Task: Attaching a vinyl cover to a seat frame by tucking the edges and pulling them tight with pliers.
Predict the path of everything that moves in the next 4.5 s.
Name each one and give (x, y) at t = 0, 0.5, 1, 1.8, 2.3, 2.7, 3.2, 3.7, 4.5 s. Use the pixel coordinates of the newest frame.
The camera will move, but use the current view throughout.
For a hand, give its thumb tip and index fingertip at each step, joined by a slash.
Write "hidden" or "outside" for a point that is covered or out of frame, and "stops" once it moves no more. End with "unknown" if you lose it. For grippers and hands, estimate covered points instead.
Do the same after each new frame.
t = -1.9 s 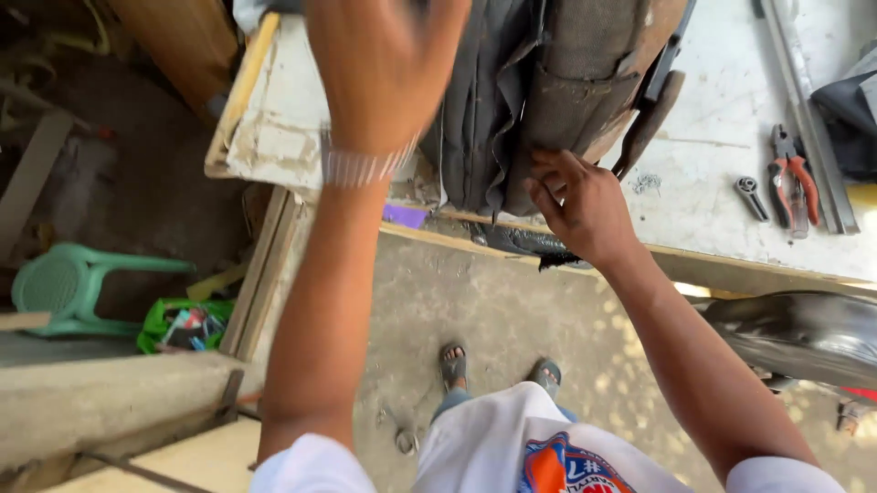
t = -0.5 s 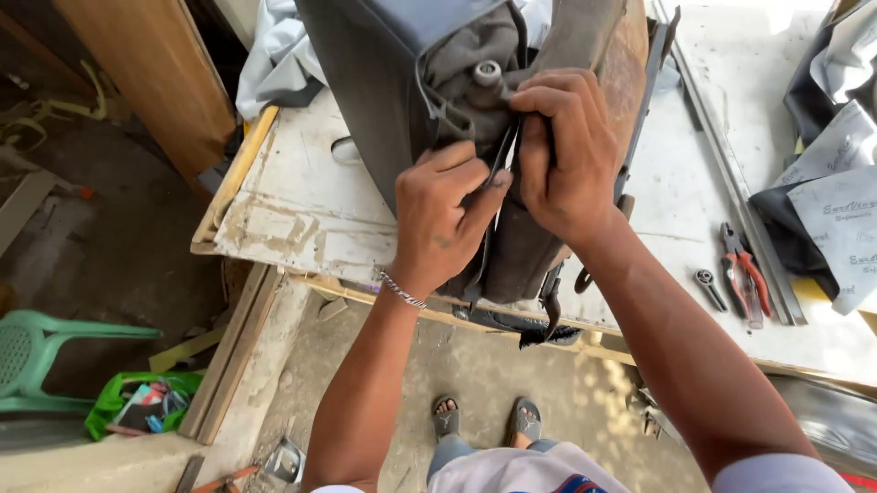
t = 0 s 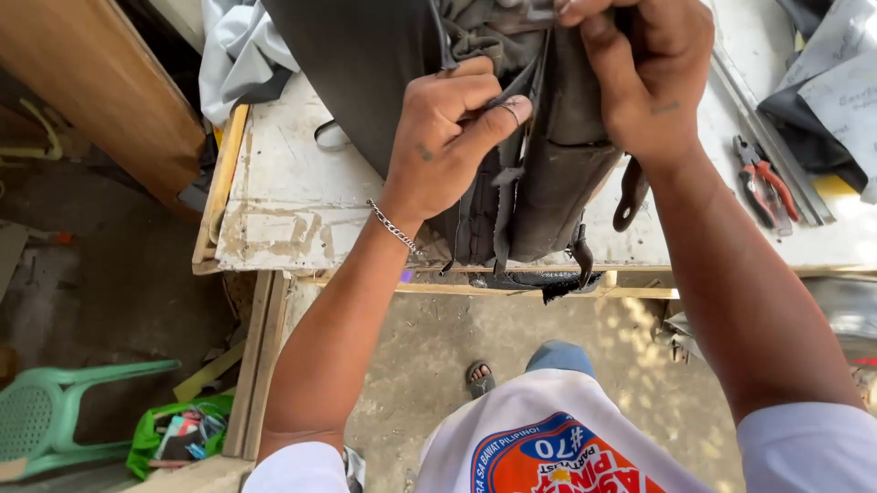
car seat with black vinyl cover: (480, 82) (527, 56) (521, 89) (487, 110) (446, 65) (438, 70) (459, 85) (509, 72) (433, 6)
left hand: (526, 104)/(460, 140) (520, 102)/(457, 128) (518, 97)/(459, 129) (503, 90)/(452, 125) (475, 118)/(445, 148) (437, 156)/(409, 128) (421, 147)/(426, 127) (462, 121)/(487, 117) (472, 130)/(455, 123)
right hand: (593, 12)/(573, 26) (649, 75)/(637, 65) (443, 193)/(475, 213) (495, 169)/(539, 182) (487, 163)/(508, 164) (480, 167)/(534, 179) (473, 157)/(524, 172) (496, 164)/(507, 186) (481, 159)/(481, 152)

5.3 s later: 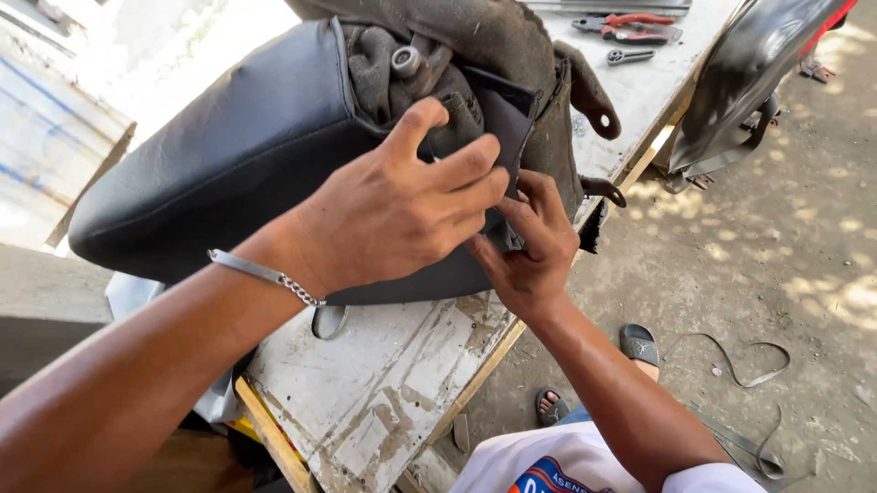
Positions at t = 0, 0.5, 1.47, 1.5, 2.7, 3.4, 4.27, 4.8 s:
car seat with black vinyl cover: (363, 144) (379, 126) (394, 100) (396, 98) (409, 88) stops
left hand: (482, 198)/(468, 198) (484, 166)/(458, 193) (492, 140)/(458, 173) (491, 140)/(455, 174) (487, 159)/(488, 163) (493, 148)/(484, 161) (495, 135)/(486, 146) (487, 122)/(475, 151)
right hand: (469, 223)/(487, 197) (491, 208)/(494, 205) (494, 196)/(497, 194) (494, 196)/(496, 192) (489, 177)/(493, 144) (496, 167)/(499, 149) (502, 156)/(502, 153) (508, 172)/(499, 152)

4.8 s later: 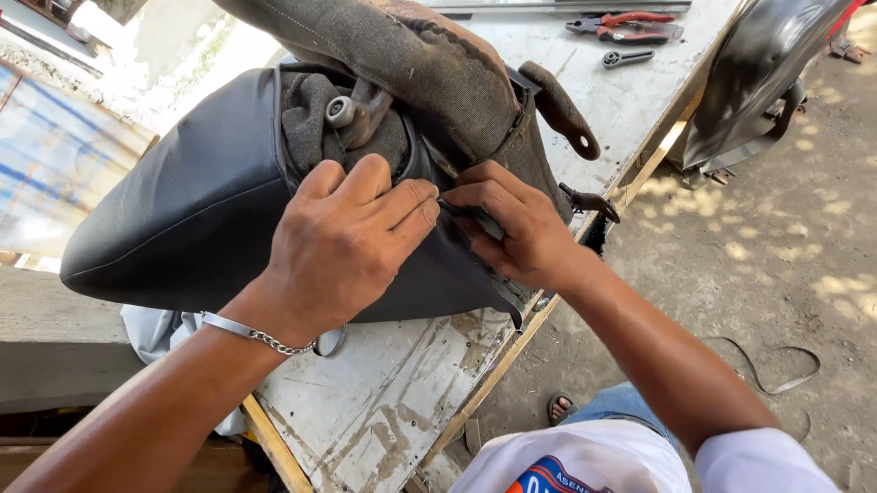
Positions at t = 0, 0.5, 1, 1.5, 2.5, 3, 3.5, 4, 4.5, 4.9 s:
car seat with black vinyl cover: (343, 151) (343, 145) (337, 145) (342, 145) (326, 150) (343, 132) (352, 134) (356, 137) (356, 132) (365, 129)
left hand: (421, 180)/(415, 207) (423, 177)/(417, 207) (418, 177)/(414, 209) (427, 173)/(417, 196) (414, 175)/(398, 204) (403, 170)/(414, 172) (428, 165)/(440, 163) (420, 187)/(428, 196) (418, 178)/(422, 207) (426, 151)/(417, 187)
right hand: (463, 217)/(452, 197) (458, 250)/(448, 220) (470, 204)/(476, 197) (446, 206)/(448, 198) (428, 215)/(439, 204) (419, 201)/(440, 206) (430, 199)/(450, 210) (431, 204)/(446, 209) (433, 201)/(447, 205) (434, 200)/(449, 202)

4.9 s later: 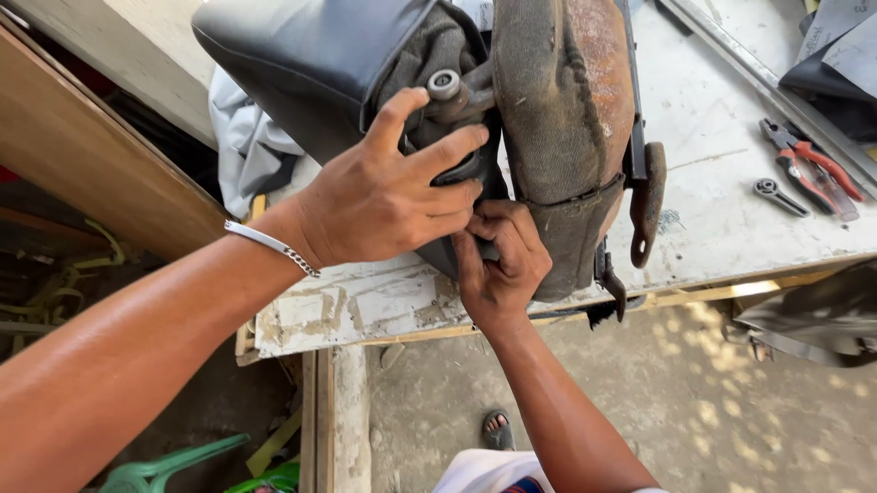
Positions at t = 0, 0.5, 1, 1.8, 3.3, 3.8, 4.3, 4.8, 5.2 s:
car seat with black vinyl cover: (452, 123) (462, 107) (463, 89) (429, 129) (417, 132) (430, 122) (455, 105) (480, 95) (498, 107)
red-handled pliers: (804, 162) (804, 162) (804, 162) (804, 162) (804, 162) (804, 162) (804, 162) (801, 143) (836, 121)
clear-handled screwdriver: (832, 194) (832, 194) (832, 194) (832, 194) (832, 194) (832, 194) (839, 193) (844, 192) (849, 191)
left hand: (476, 186)/(452, 201) (479, 177)/(471, 190) (467, 184)/(462, 191) (464, 181)/(450, 209) (462, 185)/(452, 208) (469, 188)/(471, 199) (470, 176)/(457, 199) (476, 194)/(484, 196) (492, 183)/(497, 199)
right hand: (460, 217)/(470, 228) (643, 256)/(658, 248) (656, 203)/(646, 206) (480, 279)/(489, 276) (452, 227)/(467, 219) (450, 234)/(473, 219) (826, 157)/(852, 147) (785, 170)/(836, 148) (828, 135)/(847, 149)

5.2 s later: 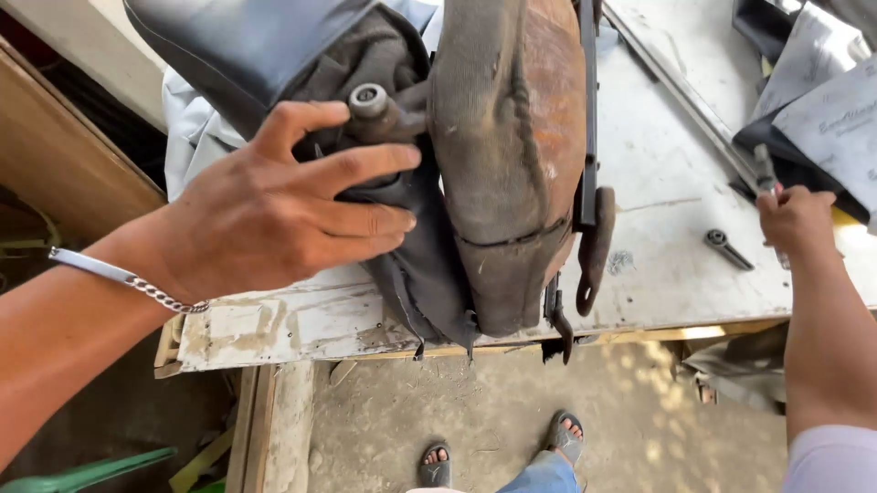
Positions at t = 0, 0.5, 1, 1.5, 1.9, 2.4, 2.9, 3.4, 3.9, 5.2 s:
car seat with black vinyl cover: (404, 137) (414, 133) (424, 153) (388, 154) (351, 146) (321, 157) (321, 144) (325, 140) (341, 142) (343, 151)
red-handled pliers: (771, 185) (736, 162) (658, 262) stops
clear-handled screwdriver: (781, 252) (725, 231) stops
left hand: (394, 217)/(398, 235) (395, 198)/(397, 206) (410, 203)/(411, 203) (416, 202)/(389, 214) (407, 204)/(388, 226) (392, 178)/(373, 215) (393, 195)/(375, 222) (382, 185)/(372, 219) (385, 199)/(368, 224) (390, 209)/(359, 228)
right hand: (767, 196)/(783, 211) (728, 180)/(743, 174) (627, 261)/(634, 251) (621, 244)/(614, 240) (441, 280)/(451, 278) (333, 319)/(334, 324) (359, 267)/(392, 263) (367, 246)/(372, 256) (375, 245)/(383, 255) (380, 248)/(388, 252)

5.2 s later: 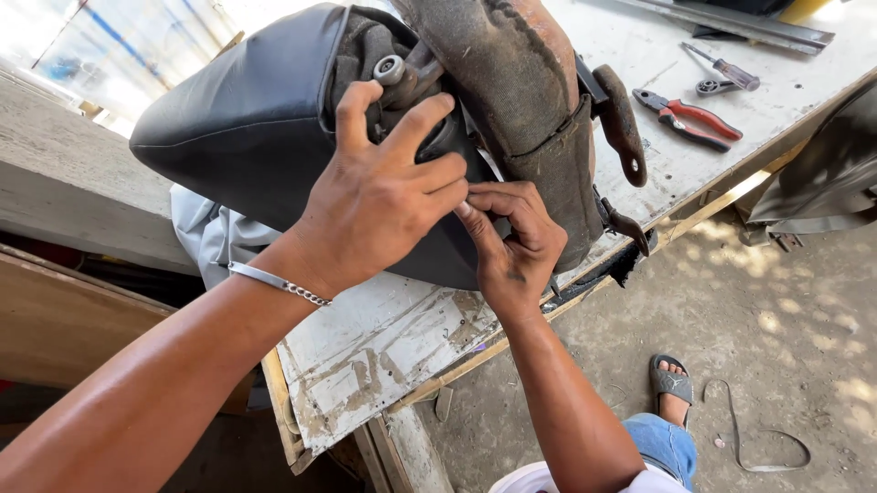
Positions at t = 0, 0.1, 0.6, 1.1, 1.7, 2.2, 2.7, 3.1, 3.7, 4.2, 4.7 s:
car seat with black vinyl cover: (391, 130) (388, 126) (386, 149) (403, 213) (385, 147) (383, 150) (373, 153) (382, 147) (375, 139) (373, 117) (378, 121)
left hand: (453, 156)/(435, 188) (457, 153)/(441, 185) (460, 149)/(437, 170) (434, 178)/(437, 197) (463, 141)/(448, 170) (451, 146)/(443, 179) (448, 154)/(442, 181) (440, 149)/(439, 184) (435, 151)/(430, 182) (441, 163)/(439, 183) (451, 163)/(437, 182)
right hand: (459, 200)/(467, 200) (458, 201)/(466, 203) (473, 202)/(470, 189) (460, 352)/(456, 346) (484, 298)/(487, 298) (469, 200)/(474, 176) (459, 211)/(468, 189) (449, 202)/(465, 182) (440, 194)/(459, 189) (446, 196)/(467, 192) (443, 195)/(452, 179)

